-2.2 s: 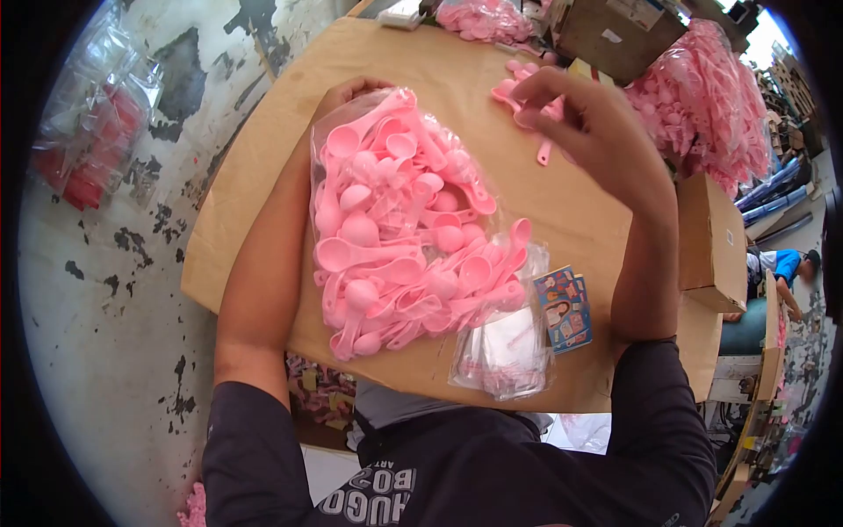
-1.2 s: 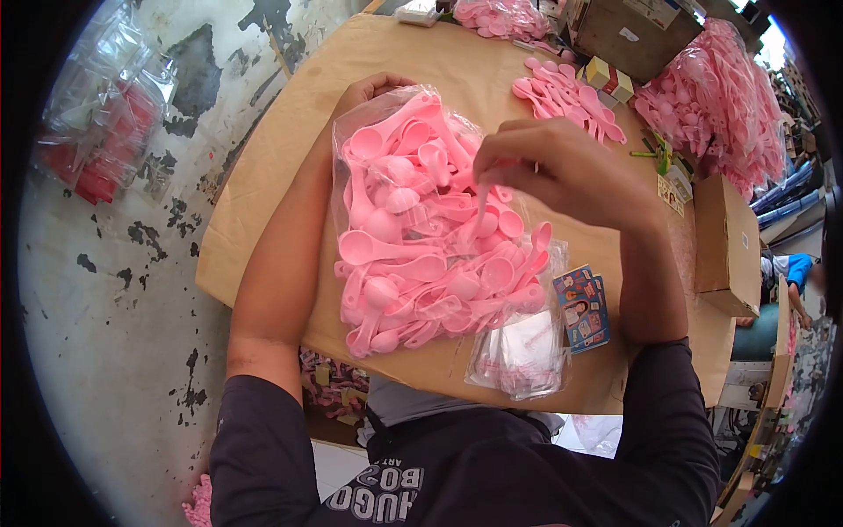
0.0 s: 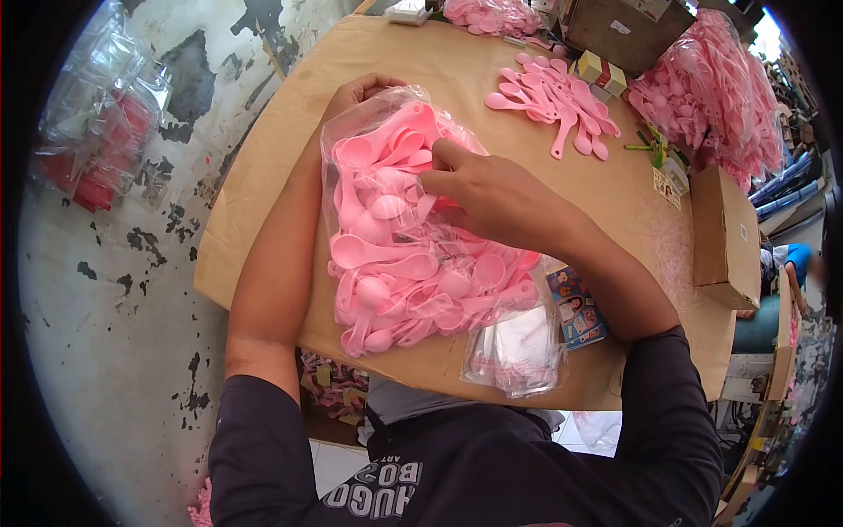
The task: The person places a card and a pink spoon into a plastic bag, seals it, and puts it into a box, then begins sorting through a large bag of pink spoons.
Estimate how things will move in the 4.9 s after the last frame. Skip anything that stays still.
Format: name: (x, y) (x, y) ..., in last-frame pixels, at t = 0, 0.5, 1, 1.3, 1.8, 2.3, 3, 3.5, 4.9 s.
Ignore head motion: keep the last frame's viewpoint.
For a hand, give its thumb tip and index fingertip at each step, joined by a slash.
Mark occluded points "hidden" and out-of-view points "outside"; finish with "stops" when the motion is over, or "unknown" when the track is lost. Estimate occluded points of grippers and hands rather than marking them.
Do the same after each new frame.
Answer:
small bunch of pink spoons: hidden (532, 91) (583, 56) (581, 74) (575, 72) (461, 210) (452, 196) (555, 81) hidden
right hand: (447, 209)/(433, 187) (539, 86)/(536, 85) (590, 40)/(588, 49) (599, 39)/(591, 41) (598, 37)/(591, 37) (450, 186)/(444, 175) (454, 223)/(448, 178) (564, 57)/(572, 35) (578, 77)/(573, 55)

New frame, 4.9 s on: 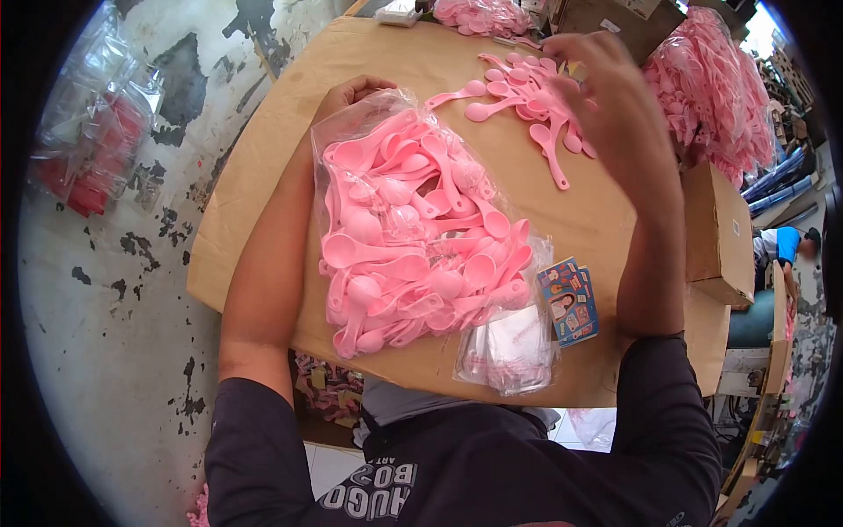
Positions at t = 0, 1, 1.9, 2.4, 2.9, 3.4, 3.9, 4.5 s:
pink plastic spoon: hidden hidden (454, 165) (457, 152) (578, 49) hidden hidden hidden
right hand: (566, 75)/(561, 54) (540, 117)/(552, 114) (472, 188)/(454, 157) (480, 146)/(472, 134) (610, 42)/(611, 26) (475, 200)/(466, 185) (470, 178)/(472, 155) (472, 173)/(467, 144)

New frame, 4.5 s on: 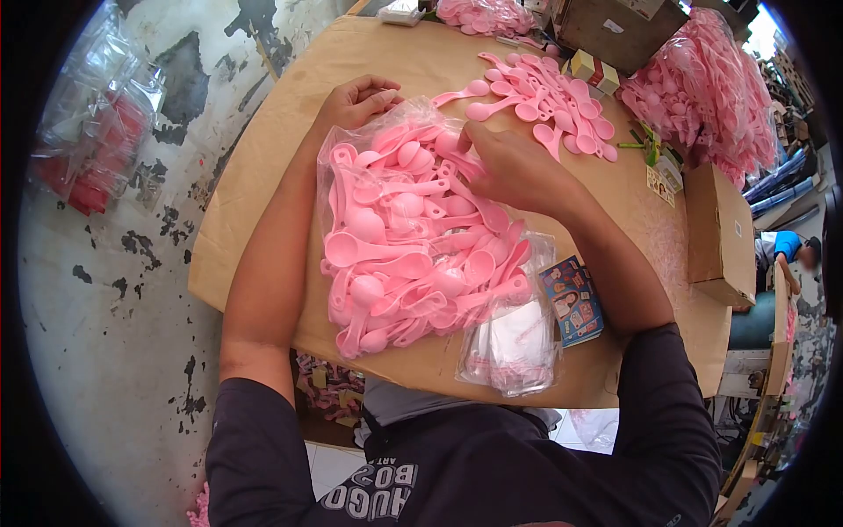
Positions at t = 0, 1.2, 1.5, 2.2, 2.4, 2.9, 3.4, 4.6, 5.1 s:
pink plastic spoon: (461, 157) (529, 113) (529, 113) (529, 113) (529, 113) (529, 113) hidden hidden hidden
small bunch of pink spoons: hidden hidden hidden (467, 176) (468, 167) (552, 81) hidden hidden hidden
pink plastic spoon: hidden hidden hidden hidden hidden hidden hidden (487, 182) (578, 66)
right hand: (475, 172)/(470, 143) (574, 75)/(578, 60) (483, 186)/(464, 162) (472, 187)/(470, 151) (473, 179)/(473, 149) (548, 82)/(553, 64) (484, 185)/(454, 162) (508, 174)/(495, 154) (591, 63)/(594, 44)

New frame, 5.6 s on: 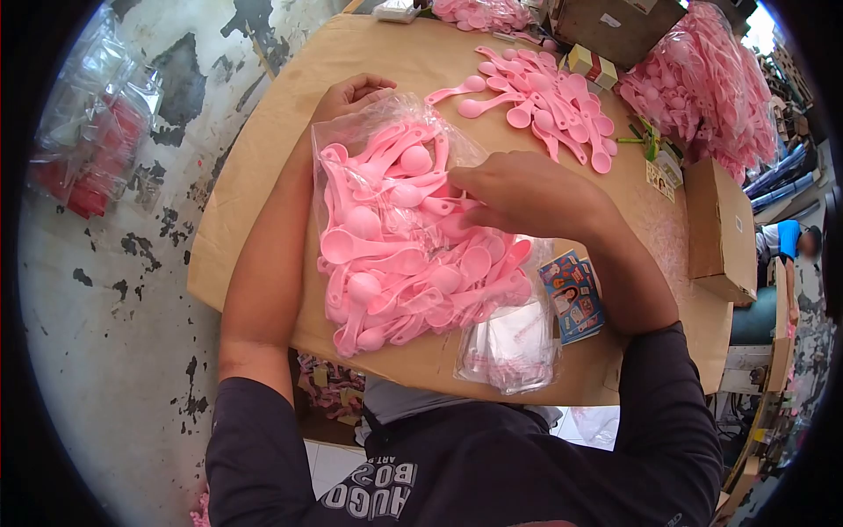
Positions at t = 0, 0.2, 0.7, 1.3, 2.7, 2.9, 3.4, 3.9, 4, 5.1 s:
small bunch of pink spoons: (454, 206) (458, 205) (506, 175) hidden hidden hidden hidden hidden hidden hidden
pink plastic spoon: hidden hidden hidden hidden hidden hidden (452, 224) (459, 227) (464, 226) (456, 206)
right hand: (470, 219)/(467, 188) (486, 212)/(479, 188) (548, 180)/(535, 157) (454, 197)/(438, 171) (547, 94)/(551, 77) (551, 77)/(550, 47) (473, 238)/(450, 214) (475, 240)/(451, 212) (478, 243)/(454, 213) (478, 191)/(457, 170)

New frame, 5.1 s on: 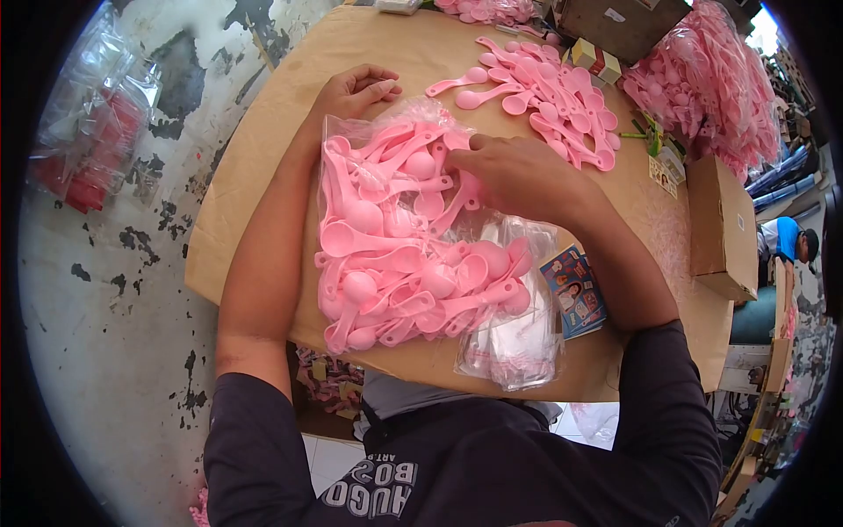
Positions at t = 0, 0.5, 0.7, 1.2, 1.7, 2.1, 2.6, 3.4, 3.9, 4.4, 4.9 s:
pink plastic spoon: (458, 198) (488, 203) (556, 92) hidden hidden hidden hidden hidden hidden hidden hidden
small bunch of pink spoons: hidden hidden hidden hidden (447, 169) (535, 94) hidden hidden hidden hidden hidden
small bunch of pink spoons: hidden hidden hidden hidden hidden hidden (396, 149) (589, 81) (612, 77) (519, 230) (541, 232)
pink plastic spoon: hidden hidden hidden hidden hidden hidden hidden hidden hidden (420, 184) (447, 188)
right hand: (481, 183)/(460, 161) (517, 177)/(506, 164) (584, 96)/(574, 68) (427, 170)/(399, 141) (451, 185)/(440, 166) (535, 105)/(529, 100) (429, 166)/(393, 155) (577, 85)/(572, 83) (599, 78)/(603, 75) (446, 172)/(462, 156) (464, 194)/(463, 170)

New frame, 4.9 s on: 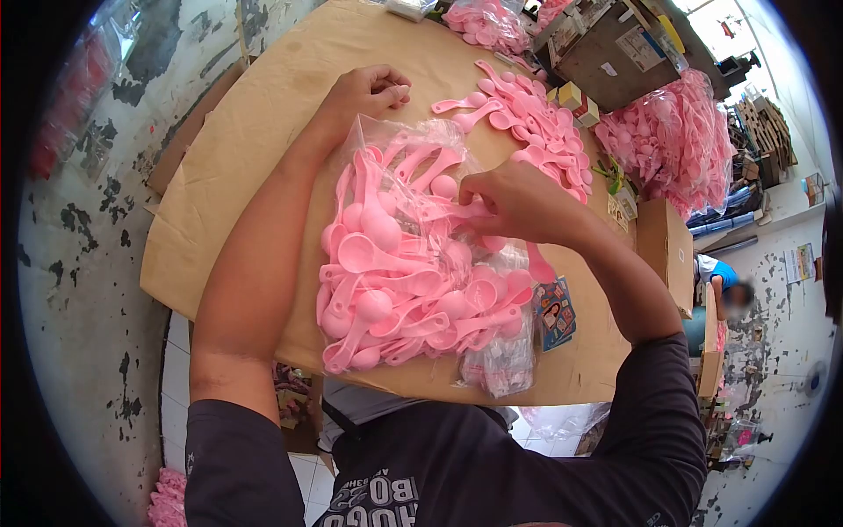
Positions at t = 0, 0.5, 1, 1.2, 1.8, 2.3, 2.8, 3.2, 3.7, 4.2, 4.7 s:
small bunch of pink spoons: (539, 261) (600, 225) (561, 263) (567, 266) (579, 267) (600, 196) hidden hidden hidden hidden hidden
pink plastic spoon: (454, 211) (547, 149) hidden hidden hidden hidden hidden hidden hidden hidden hidden
pink plastic spoon: (485, 216) (485, 216) (485, 216) (487, 216) (496, 208) (539, 146) hidden hidden hidden hidden hidden
small bunch of pink spoons: hidden (448, 203) (448, 203) (448, 203) (448, 203) (448, 203) (448, 203) (470, 187) (500, 164) (483, 207) (552, 142)
right hand: (472, 219)/(471, 195) (560, 156)/(565, 134) (493, 225)/(472, 209) (495, 242)/(471, 227) (519, 229)/(518, 219) (575, 132)/(577, 131) (571, 115)/(574, 106) (469, 221)/(452, 205) (507, 167)/(493, 160) (496, 207)/(489, 187) (560, 145)/(560, 126)

